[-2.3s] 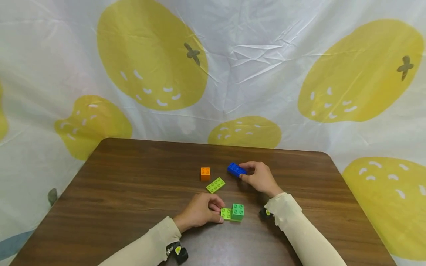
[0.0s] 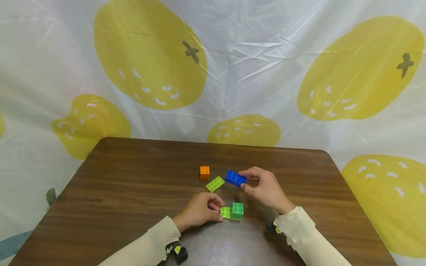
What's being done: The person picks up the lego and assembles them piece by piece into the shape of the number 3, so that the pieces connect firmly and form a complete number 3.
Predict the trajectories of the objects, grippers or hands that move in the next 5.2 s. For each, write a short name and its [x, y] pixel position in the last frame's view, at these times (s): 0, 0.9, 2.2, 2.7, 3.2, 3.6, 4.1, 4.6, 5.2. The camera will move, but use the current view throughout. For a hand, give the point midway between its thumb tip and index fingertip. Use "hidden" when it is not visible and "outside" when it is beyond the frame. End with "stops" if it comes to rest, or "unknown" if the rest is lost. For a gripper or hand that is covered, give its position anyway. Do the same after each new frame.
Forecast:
blue rectangular lego brick: [236, 179] [235, 190] [233, 201] [233, 204] stops
left hand: [225, 209] [225, 209] [225, 209] [225, 208] [225, 208] [225, 208] [226, 200] stops
right hand: [240, 178] [241, 188] [239, 198] [239, 200] stops

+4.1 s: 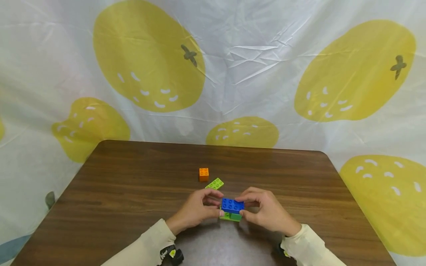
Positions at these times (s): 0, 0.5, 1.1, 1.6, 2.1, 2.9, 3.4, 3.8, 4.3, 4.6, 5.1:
right hand: [238, 203] [238, 204] [237, 204] [237, 204] [236, 204] [233, 189] [229, 178] [225, 170] [219, 168] [216, 167] [212, 167]

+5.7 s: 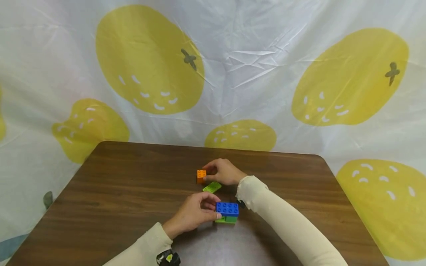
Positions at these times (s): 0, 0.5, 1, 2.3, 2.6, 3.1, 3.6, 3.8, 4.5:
orange square lego brick: [202, 176] [202, 175] [203, 174] [211, 171] [213, 173] [215, 175] [216, 179] [217, 182] [223, 187]
right hand: [206, 171] [207, 172] [208, 170] [215, 168] [216, 169] [218, 172] [219, 176] [220, 177] [226, 183]

